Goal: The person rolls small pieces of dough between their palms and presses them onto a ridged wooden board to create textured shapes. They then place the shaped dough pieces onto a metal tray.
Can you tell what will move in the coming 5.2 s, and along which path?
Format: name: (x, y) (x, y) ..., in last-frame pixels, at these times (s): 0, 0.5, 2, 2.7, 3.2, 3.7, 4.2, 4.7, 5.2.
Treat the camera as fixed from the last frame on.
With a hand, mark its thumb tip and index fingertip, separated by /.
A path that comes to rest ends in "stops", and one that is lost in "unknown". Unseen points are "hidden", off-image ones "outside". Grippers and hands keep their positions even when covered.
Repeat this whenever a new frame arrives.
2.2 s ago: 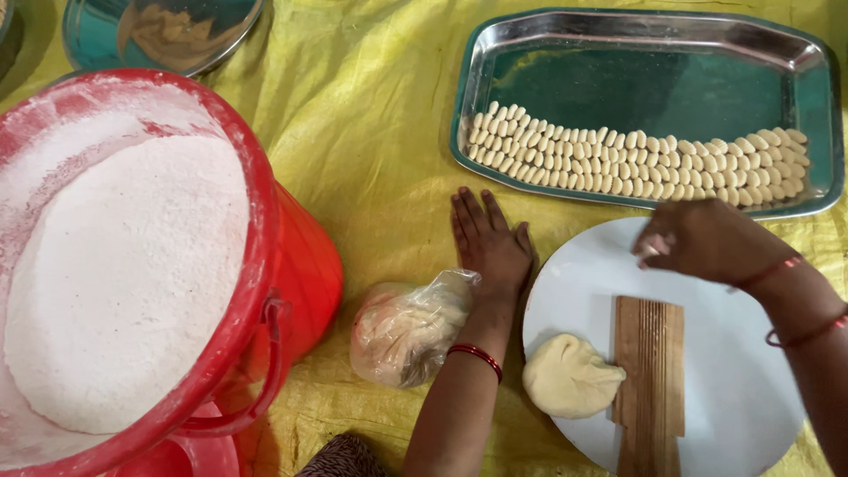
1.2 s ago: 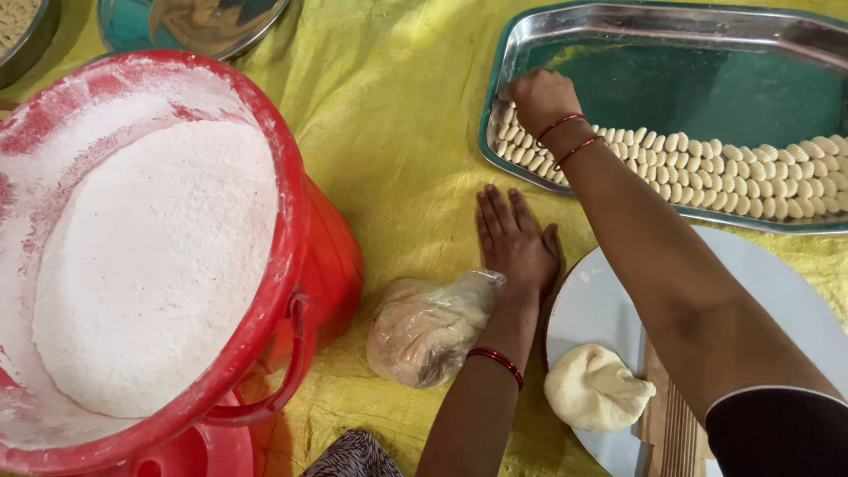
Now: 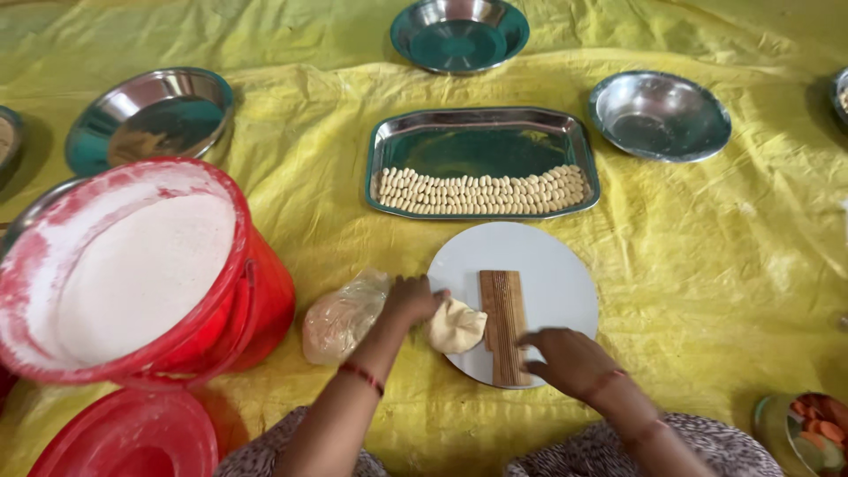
large lump of dough: (456, 326) (459, 301) (514, 328) (528, 319) (516, 317) (555, 302) (493, 313) (489, 310) (508, 306)
left hand: (447, 292)/(426, 282) (471, 325)/(446, 281) (537, 337)/(522, 350) (537, 358)/(516, 340) (496, 308)/(509, 348) (558, 339)/(538, 348) (466, 281)/(500, 289) (498, 294)/(494, 293) (516, 302)/(509, 315)
right hand: (527, 366)/(523, 346) (482, 322)/(487, 286) (560, 239)/(536, 252) (567, 239)/(559, 272) (547, 257)/(512, 242) (666, 212)/(630, 251) (527, 293)/(516, 253) (493, 300)/(487, 267) (516, 265)/(517, 256)

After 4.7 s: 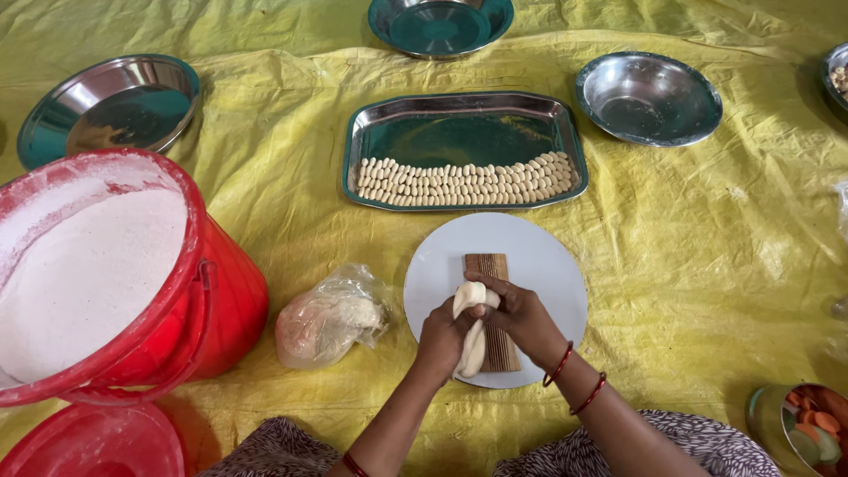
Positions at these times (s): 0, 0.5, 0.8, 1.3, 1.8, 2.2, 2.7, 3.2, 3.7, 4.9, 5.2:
large lump of dough: (473, 322) (492, 318) (473, 303) (480, 310) (463, 308) (482, 297) (456, 313) (498, 288) (455, 310) (479, 309) (472, 284)
left hand: (482, 305)/(479, 304) (500, 313)/(493, 326) (474, 302)/(469, 294) (482, 316)/(448, 272) (457, 310)/(460, 299) (476, 314)/(476, 295) (455, 315)/(454, 292) (489, 317)/(466, 268) (465, 301)/(464, 287) (474, 324)/(471, 284) (472, 296)/(468, 259)
right hand: (476, 311)/(471, 278) (500, 276)/(501, 267) (510, 277)/(494, 276) (487, 304)/(482, 278) (471, 315)/(480, 292) (490, 301)/(492, 278) (469, 330)/(464, 299) (507, 286)/(505, 265) (451, 344)/(464, 285) (481, 309)/(478, 291) (480, 306)/(479, 266)

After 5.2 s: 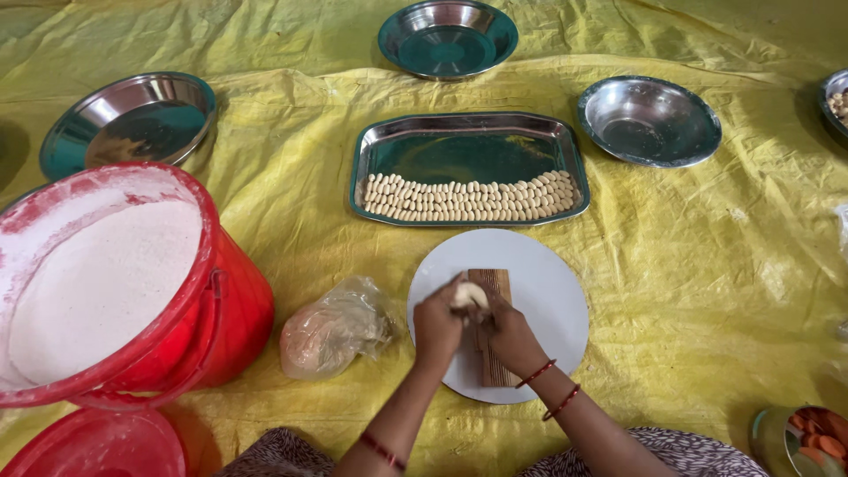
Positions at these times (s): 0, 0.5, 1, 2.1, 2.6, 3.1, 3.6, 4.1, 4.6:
large lump of dough: (469, 298) (453, 279) (468, 286) hidden (470, 297) (480, 309) (490, 320) (454, 280) (447, 314)
ridged wooden board: (494, 327) (529, 302) (520, 297) stops
left hand: (469, 310)/(465, 273) (443, 265)/(445, 264) (457, 281)/(459, 278) (429, 322)/(405, 262) (433, 295)/(425, 255) (435, 292)/(430, 255) (432, 300)/(426, 264) (437, 299)/(433, 268) (430, 300)/(422, 265)
right hand: (477, 320)/(476, 280) (498, 319)/(519, 275) (478, 327)/(474, 286) (433, 280)/(434, 274) (463, 301)/(480, 277) (448, 242)/(460, 253) (511, 307)/(507, 297) (442, 255)/(454, 267) (455, 331)/(456, 296)

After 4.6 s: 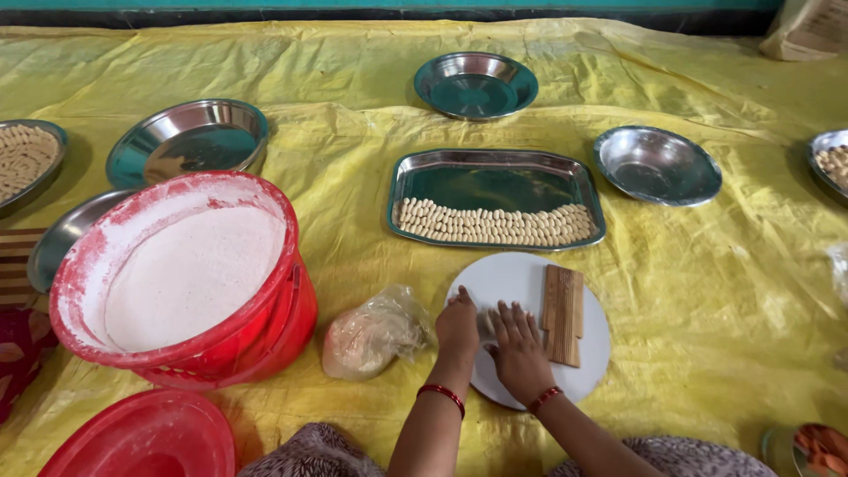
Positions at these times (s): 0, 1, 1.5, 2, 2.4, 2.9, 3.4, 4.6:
large lump of dough: (486, 327) (491, 322) (492, 320) (494, 319) (496, 318) (470, 290) (492, 309) (486, 298)
left hand: (462, 317)/(456, 284) (462, 320)/(454, 283) (463, 321)/(458, 280) (461, 324)/(455, 283) (461, 322)/(453, 281) (462, 312)/(456, 278) (459, 330)/(450, 281) (542, 462)/(541, 468)
right hand: (493, 344)/(495, 311) (494, 350)/(490, 324) (502, 320)/(499, 312) (487, 273)/(488, 268) (507, 335)/(496, 313) (468, 288)/(478, 285) (509, 333)/(520, 286) (497, 317)/(484, 278)

